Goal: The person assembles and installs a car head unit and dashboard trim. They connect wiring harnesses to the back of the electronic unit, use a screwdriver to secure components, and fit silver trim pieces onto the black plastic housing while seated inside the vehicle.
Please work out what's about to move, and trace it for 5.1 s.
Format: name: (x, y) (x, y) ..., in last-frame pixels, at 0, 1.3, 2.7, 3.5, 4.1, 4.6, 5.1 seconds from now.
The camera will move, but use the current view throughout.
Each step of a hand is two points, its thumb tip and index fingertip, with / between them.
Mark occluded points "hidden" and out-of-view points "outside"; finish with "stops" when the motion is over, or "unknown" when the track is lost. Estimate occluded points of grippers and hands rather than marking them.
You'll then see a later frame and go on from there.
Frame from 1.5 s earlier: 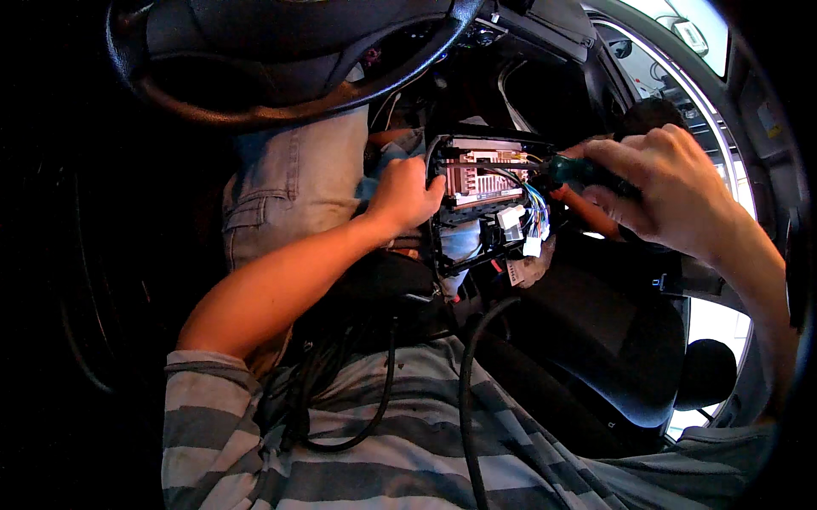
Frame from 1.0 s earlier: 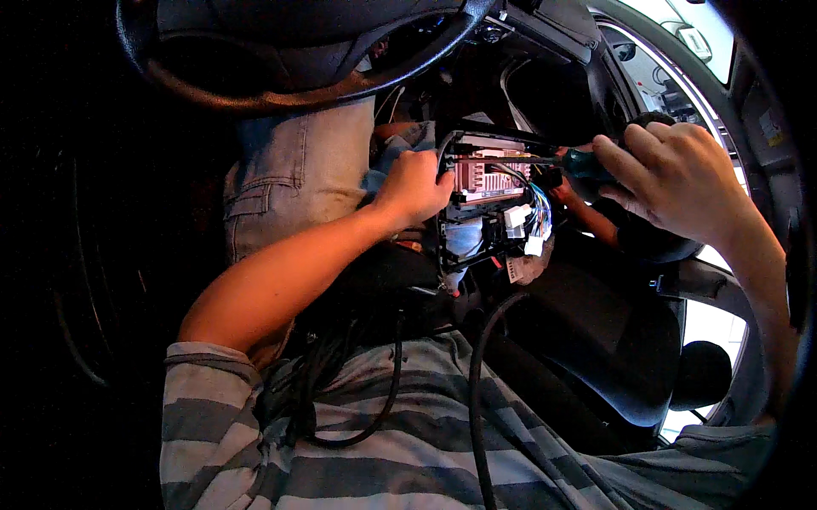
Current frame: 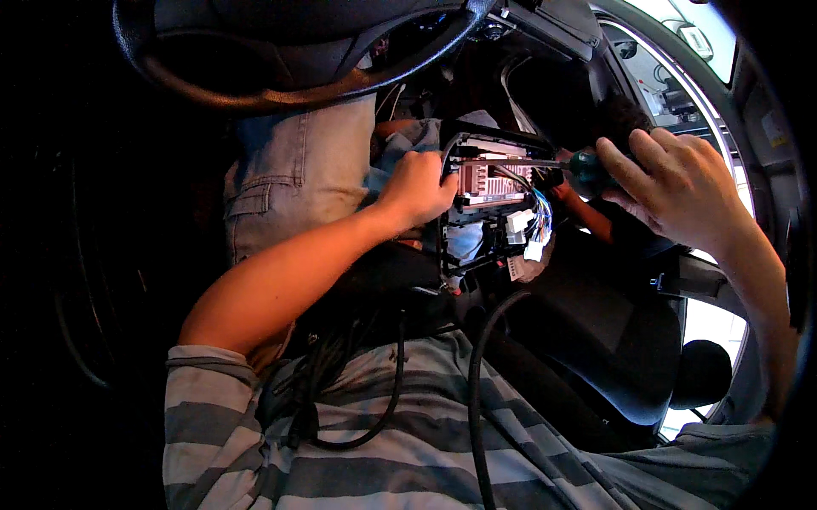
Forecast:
green-handled screwdriver: (569, 164) (569, 198) (556, 206) (517, 148) (523, 206) (598, 241) (578, 238)
silver-backed head unit in black frame: (495, 204) (465, 198) (462, 190) (409, 169) (518, 189) stops
left hand: (454, 178)/(437, 177) (414, 182)/(402, 198) (423, 187)/(395, 191) (241, 191)/(224, 170) (208, 223)/(202, 196) (522, 209)/(522, 211) (505, 239)/(512, 241)
right hand: (620, 192)/(606, 136) (550, 210)/(543, 212) (538, 209)/(530, 215) (493, 177)/(501, 173) (517, 234)/(532, 225) (620, 237)/(631, 236) (586, 230)/(601, 235)

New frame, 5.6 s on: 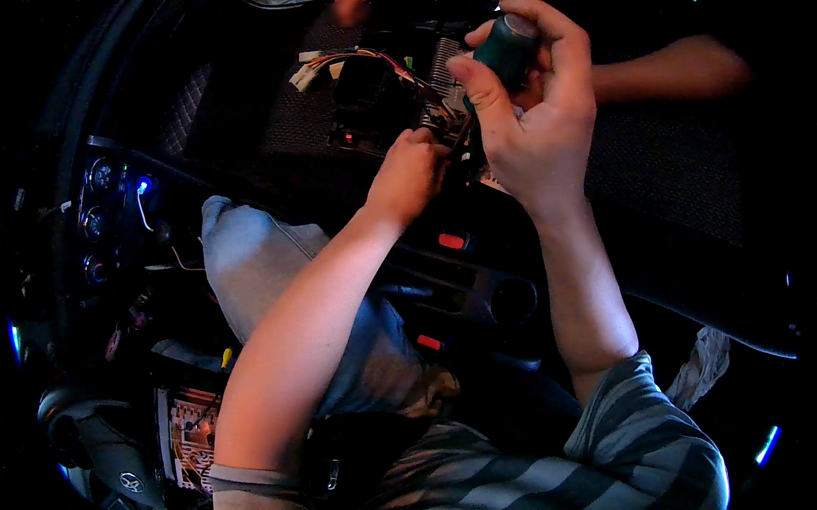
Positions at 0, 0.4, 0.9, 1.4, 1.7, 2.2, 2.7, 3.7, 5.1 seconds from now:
green-handled screwdriver: (480, 84) (478, 99) (480, 113) (506, 109) (482, 112) (489, 128) (498, 132) (468, 128) (493, 125)
left hand: (438, 166)/(447, 155) (444, 167)/(449, 159) (445, 169)/(447, 161) (447, 169)/(448, 162) (447, 171)/(451, 161) (450, 175)/(451, 167) (448, 174)/(454, 163) (449, 174)/(456, 157) (458, 170)/(464, 156)
right hand: (465, 60)/(514, 8) (481, 53)/(518, 12) (509, 65)/(507, 31) (532, 47)/(494, 85) (539, 36)/(497, 59) (511, 65)/(483, 100) (574, 53)/(562, 37) (507, 48)/(482, 26) (557, 45)/(535, 32)

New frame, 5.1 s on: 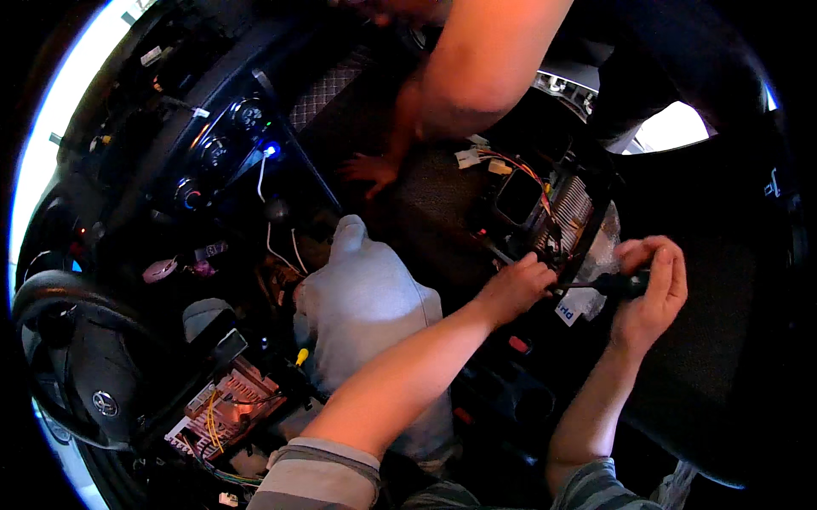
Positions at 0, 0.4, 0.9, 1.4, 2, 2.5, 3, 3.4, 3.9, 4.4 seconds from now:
green-handled screwdriver: (603, 284) (604, 288) (609, 288) (603, 293) (603, 291) (603, 267) (603, 274) (605, 267) stops
right hand: (662, 252)/(653, 234) (660, 261)/(676, 241) (673, 259)/(674, 236) (676, 272)/(662, 244) (654, 291)/(651, 245) (633, 260)/(651, 228) (662, 257)/(670, 222) (665, 256)/(666, 220) (666, 268)/(674, 228) (672, 270)/(669, 228)

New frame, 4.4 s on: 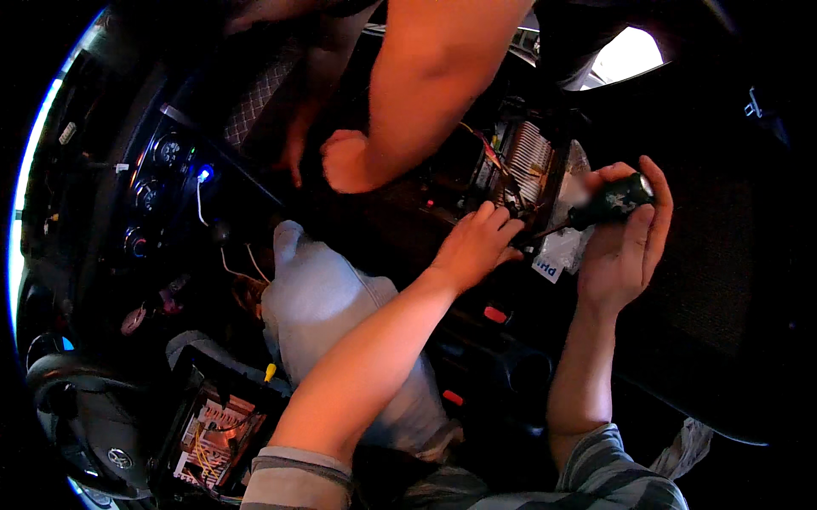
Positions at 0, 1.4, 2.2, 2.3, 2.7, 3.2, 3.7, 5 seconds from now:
green-handled screwdriver: (577, 218) (522, 183) (488, 181) (485, 184) (479, 187) (454, 187) (462, 195) (481, 181)
left hand: (512, 251)/(514, 235) (398, 203)/(409, 210) (440, 214)/(437, 207) (440, 215)/(439, 208) (447, 213)/(445, 205) (442, 213)/(441, 208) (436, 216)/(437, 211) (430, 205)/(424, 197)
right hand: (654, 211)/(643, 159) (611, 148)/(589, 124) (552, 138)/(539, 120) (551, 142)/(537, 124) (545, 155)/(533, 129) (496, 156)/(472, 145) (483, 155)/(461, 140) (469, 104)/(438, 96)

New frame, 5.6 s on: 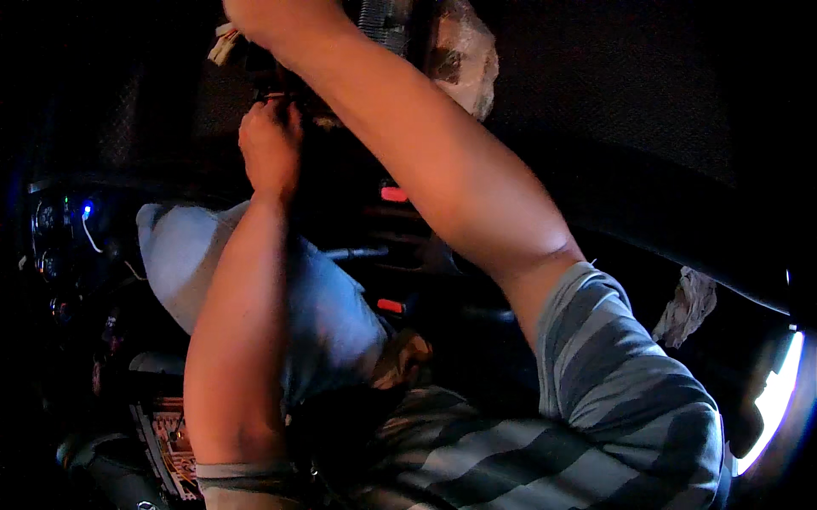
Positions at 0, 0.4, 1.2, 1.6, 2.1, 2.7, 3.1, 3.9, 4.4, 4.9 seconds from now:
green-handled screwdriver: hidden hidden (251, 47) (254, 34) (241, 54) (245, 40) outside hidden hidden hidden
black stereo panel with air vents: (357, 38) (357, 38) (357, 38) (357, 38) (357, 38) (357, 38) (357, 38) (324, 57) (349, 58) (62, 315)
silver trim strip: hidden hidden hidden hidden hidden hidden (333, 133) (333, 133) (342, 127) (105, 483)
left hand: (298, 105)/(291, 99) (289, 107)/(282, 99) (301, 114)/(293, 110) (299, 116)/(289, 110) (298, 114)/(286, 110) (299, 112)/(293, 111) (282, 109)/(276, 113) (277, 109)/(268, 117) (255, 96)/(260, 104) unknown
right hand: outside outside (246, 48)/(224, 12) (273, 52)/(247, 19) (257, 52)/(221, 32) (263, 35)/(228, 27) unknown

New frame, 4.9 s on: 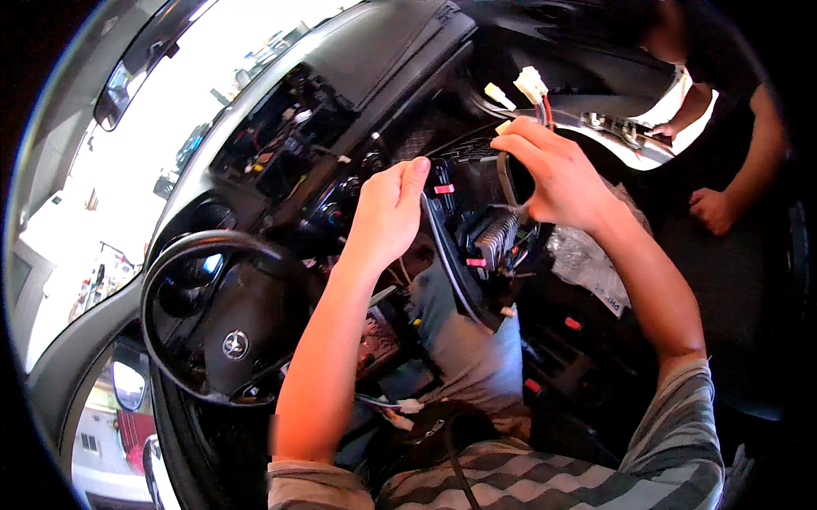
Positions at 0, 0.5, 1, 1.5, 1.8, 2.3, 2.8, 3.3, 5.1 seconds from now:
silver-backed head unit in black frame: (380, 347) (380, 347) (380, 347) (380, 347) (380, 347) (380, 347) (380, 347) (354, 364) (435, 318)
black stereo panel with air vents: (483, 223) (453, 256) (459, 267) (514, 239) (530, 212) (548, 206) (514, 269) (514, 269) hidden
silver trim strip: (449, 268) (392, 321) (401, 319) (369, 319) (325, 330) (281, 329) (319, 320) (444, 321) (527, 363)
left hand: (425, 159)/(420, 188) (379, 218)/(377, 255) (376, 224)/(391, 249) (322, 244)/(350, 261) (269, 258)/(301, 266) (203, 301)/(232, 289) (253, 330)/(275, 320) (297, 397)/(304, 400) (366, 271)/(388, 271)
right hand: (530, 185)/(504, 147) (497, 278)/(475, 229) (497, 289)/(500, 249) (543, 231)/(550, 182) (548, 186)/(530, 154) (540, 186)/(531, 148) (395, 256)/(373, 243) (433, 296)/(427, 291) (492, 304)/(474, 295)

